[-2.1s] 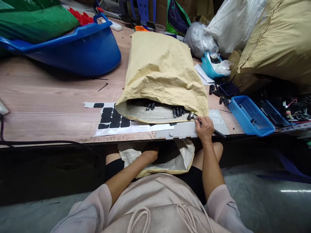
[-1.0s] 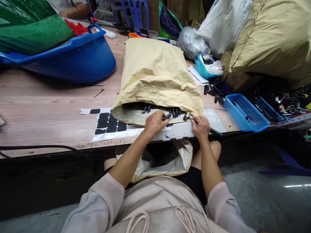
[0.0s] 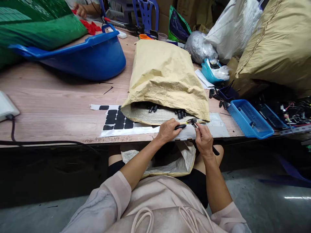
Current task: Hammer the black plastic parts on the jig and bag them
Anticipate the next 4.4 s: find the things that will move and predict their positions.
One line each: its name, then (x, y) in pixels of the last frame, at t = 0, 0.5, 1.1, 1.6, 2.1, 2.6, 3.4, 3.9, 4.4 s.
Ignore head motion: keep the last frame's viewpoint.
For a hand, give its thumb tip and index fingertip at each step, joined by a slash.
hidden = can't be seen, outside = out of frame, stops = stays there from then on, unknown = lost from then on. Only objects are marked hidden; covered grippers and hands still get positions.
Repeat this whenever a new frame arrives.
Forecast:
small mallet with black handle: (201, 134) (200, 135) (203, 128) (204, 127) (204, 128) (204, 127) (205, 131) (206, 138) (205, 137)
left hand: (180, 129)/(181, 127) (180, 129)/(181, 127) (179, 128)/(180, 127) (177, 123)/(178, 127) (177, 123)/(177, 129) (176, 121)/(176, 128) (181, 128)/(182, 129) stops
right hand: (197, 128)/(195, 122) (195, 130)/(191, 124) (197, 123)/(195, 119) (197, 123)/(196, 120) (198, 123)/(197, 120) (198, 123)/(196, 120) (200, 124)/(198, 120) (200, 134)/(195, 127) (199, 132)/(194, 125)

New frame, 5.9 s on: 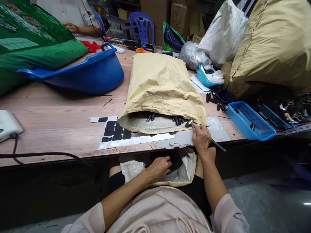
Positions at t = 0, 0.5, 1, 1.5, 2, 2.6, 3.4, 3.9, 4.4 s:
small mallet with black handle: (204, 134) (203, 134) (203, 134) (204, 135) (203, 136) (198, 151) (191, 151) (190, 149) (198, 144)
black plastic part: (153, 117) (153, 116) (177, 133) (178, 134) (178, 135) (179, 136) (177, 137) (178, 136) (179, 136)
left hand: (169, 171)/(169, 170) (154, 117)/(152, 115) (174, 135)/(176, 132) (177, 138)/(177, 133) (177, 138)/(177, 134) stops
right hand: (196, 129)/(193, 125) (195, 129)/(193, 124) (195, 129)/(193, 125) (196, 132)/(195, 126) (204, 138)/(204, 133) (199, 153)/(195, 150) (190, 157)/(191, 145) (190, 156)/(188, 143) (199, 148)/(198, 139)

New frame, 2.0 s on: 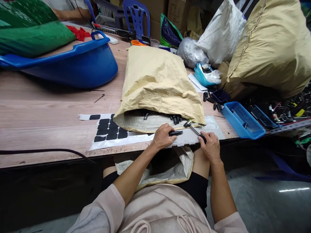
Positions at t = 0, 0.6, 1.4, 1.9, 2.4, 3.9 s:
small mallet with black handle: (200, 135) (195, 149) (188, 149) (188, 148) (195, 142) (198, 141)
left hand: (174, 136)/(174, 133) (175, 136)/(175, 134) (175, 137)/(175, 135) (175, 137)/(175, 135) (176, 137)/(175, 135) (153, 115)/(149, 112)
right hand: (201, 136)/(200, 132) (196, 151)/(192, 148) (188, 155)/(188, 144) (188, 155)/(186, 142) (196, 147)/(195, 137) (199, 144)/(197, 135)

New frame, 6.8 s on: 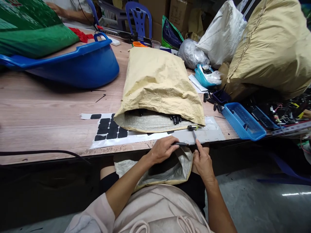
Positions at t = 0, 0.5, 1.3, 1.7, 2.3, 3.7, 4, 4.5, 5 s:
small mallet with black handle: (197, 145) (197, 145) (197, 144) (197, 145) (192, 146) (194, 146) (194, 148) stops
black plastic part: hidden hidden (146, 115) (175, 133) (175, 132) (175, 131) (176, 132) (165, 159) hidden
left hand: (178, 146)/(179, 145) (158, 166)/(159, 164) (147, 119)/(145, 119) (172, 135)/(173, 133) (173, 134)/(174, 133) (173, 133)/(173, 132) (173, 131)/(173, 133) (162, 161)/(162, 161) (172, 158)/(171, 161)
right hand: (197, 151)/(196, 140) (197, 151)/(196, 139) (196, 151)/(196, 139) (195, 150)/(196, 138) (191, 155)/(192, 142) (191, 152)/(194, 141) (193, 154)/(196, 140) (197, 153)/(195, 146) (194, 150)/(192, 153)

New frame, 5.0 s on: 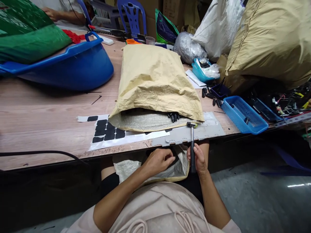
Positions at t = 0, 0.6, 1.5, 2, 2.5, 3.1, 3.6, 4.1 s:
small mallet with black handle: (192, 146) (191, 146) (190, 148) (183, 150) (191, 146) (194, 148) stops
black plastic part: hidden (170, 120) (172, 133) (168, 133) (172, 132) (171, 133) (171, 161) hidden
left hand: (172, 156)/(171, 159) (170, 125)/(167, 125) (169, 135)/(169, 134) (169, 135)/(169, 133) (170, 136)/(170, 132) (170, 135)/(169, 133) (169, 163)/(170, 160) (170, 165)/(171, 163)
right hand: (194, 147)/(191, 150) (192, 147)/(188, 151) (188, 156)/(187, 146) (184, 158)/(183, 147) (189, 152)/(188, 144) (195, 154)/(185, 147) stops

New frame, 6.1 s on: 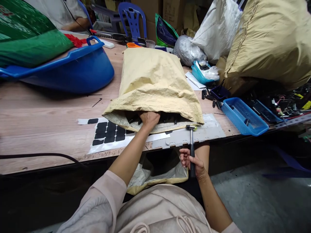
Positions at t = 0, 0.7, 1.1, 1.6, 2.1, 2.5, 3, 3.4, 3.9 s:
small mallet with black handle: (192, 150) (192, 150) (193, 150) (193, 149) (190, 149) (186, 151) (184, 153) (194, 147) (192, 147)
black plastic part: hidden hidden (169, 135) (167, 135) (172, 135) (171, 136) (170, 135) (173, 135) (173, 163)
left hand: (158, 114)/(156, 114) (158, 122)/(160, 117) (171, 136)/(173, 130) (166, 138)/(166, 135) (170, 138)/(171, 135) (171, 138)/(172, 135) (171, 137)/(172, 135) (171, 137)/(172, 134) (171, 165)/(172, 162)
right hand: (190, 158)/(181, 151) (190, 158)/(181, 151) (192, 156)/(184, 150) (191, 148)/(186, 148) (187, 155)/(186, 146) (186, 158)/(185, 145) (183, 159)/(182, 147) (192, 152)/(193, 142) (189, 151)/(193, 140)

